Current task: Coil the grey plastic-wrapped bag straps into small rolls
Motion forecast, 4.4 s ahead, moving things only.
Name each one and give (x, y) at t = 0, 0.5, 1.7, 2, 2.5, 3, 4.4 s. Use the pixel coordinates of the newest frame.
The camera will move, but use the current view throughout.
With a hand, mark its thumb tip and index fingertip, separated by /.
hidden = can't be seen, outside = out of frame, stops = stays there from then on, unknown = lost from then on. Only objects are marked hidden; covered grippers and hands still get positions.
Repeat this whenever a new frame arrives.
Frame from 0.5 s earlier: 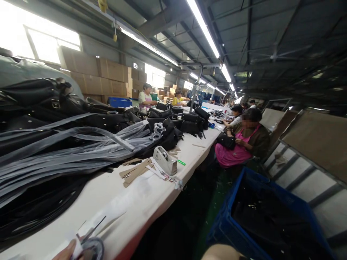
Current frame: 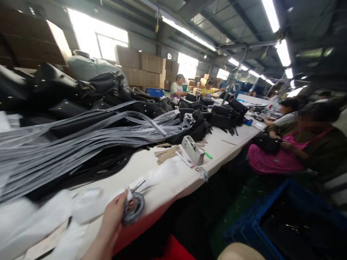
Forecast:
grey plastic-wrapped strap: (132, 207) (137, 223) (167, 254) (169, 258) (154, 236) (157, 221) (158, 213)
white paper strip: (129, 196) (134, 203) (169, 252) (171, 254) (164, 232) (158, 211) (155, 213)
left hand: (131, 190)/(131, 198) (137, 203)/(140, 205) outside/(167, 241) outside (166, 233)/(167, 230) (164, 212)/(168, 210) (160, 207)/(161, 202)

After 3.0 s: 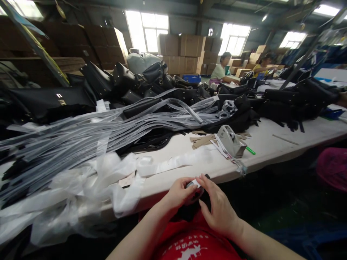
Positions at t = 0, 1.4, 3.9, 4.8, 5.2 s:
grey plastic-wrapped strap: hidden hidden hidden (130, 121) (172, 143)
left hand: (202, 185)/(203, 185) (197, 181)/(196, 178) (171, 182)/(172, 175) (131, 120)/(128, 119) (166, 145)/(172, 143)
right hand: (204, 201)/(200, 177) (245, 155)/(246, 160) (204, 155)/(204, 152) (198, 169)/(198, 162) (199, 159)/(194, 159)

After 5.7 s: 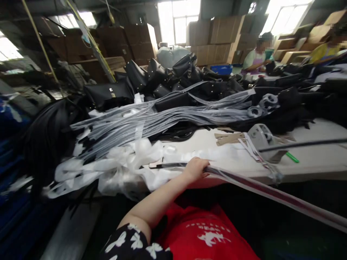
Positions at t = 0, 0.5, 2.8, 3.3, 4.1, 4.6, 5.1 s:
grey plastic-wrapped strap: (233, 178) (245, 220) (228, 171) (239, 182) (232, 174) (220, 159) (218, 178)
left hand: (207, 175)/(206, 170) (242, 225)/(234, 217) (238, 184)/(232, 179) (236, 158)/(246, 179) (225, 155)/(236, 175) (230, 166)/(225, 166) (218, 166)/(216, 184)

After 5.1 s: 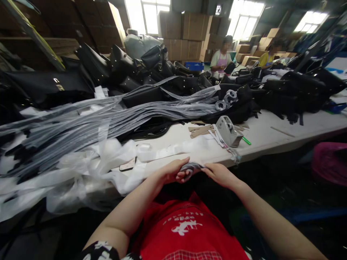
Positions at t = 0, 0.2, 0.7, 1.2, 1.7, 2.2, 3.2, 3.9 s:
grey plastic-wrapped strap: (191, 168) (190, 161) (194, 178) (192, 185) (182, 200) (181, 198) (185, 199) (187, 203)
left hand: (189, 157)/(188, 174) (185, 148)/(191, 160) (195, 162)/(196, 162) (196, 171)/(198, 173) (185, 185)/(188, 189) (184, 184)/(187, 187) (188, 183)/(191, 188) (191, 191)/(191, 197)
right hand: (202, 169)/(205, 175) (198, 164)/(190, 174) (195, 174)/(195, 178) (192, 179)/(191, 182) (193, 137)/(194, 135) (194, 136)/(195, 133) (202, 188)/(199, 187) (190, 178)/(192, 188)

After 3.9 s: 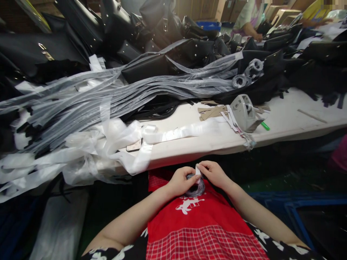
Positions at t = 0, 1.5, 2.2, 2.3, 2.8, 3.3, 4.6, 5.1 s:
grey plastic-wrapped strap: (195, 186) (200, 183) (194, 170) (193, 169) (195, 167) (198, 164) hidden (196, 150)
white paper strip: (198, 172) (200, 172) (198, 165) (197, 164) (201, 164) (205, 164) hidden hidden
left hand: (200, 176)/(198, 181) (201, 179)/(197, 172) (200, 164)/(198, 162) (200, 164)/(198, 162) unknown
right hand: (199, 163)/(199, 172) (199, 176)/(199, 176) (224, 153)/(219, 144) (244, 136)/(242, 129) (259, 111)/(256, 116) (248, 135)/(244, 138) unknown

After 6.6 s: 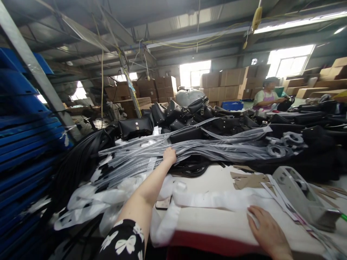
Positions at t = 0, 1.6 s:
grey plastic-wrapped strap: (173, 149) outside
left hand: (176, 155)/(175, 155) outside
right hand: (249, 218)/(249, 210) outside

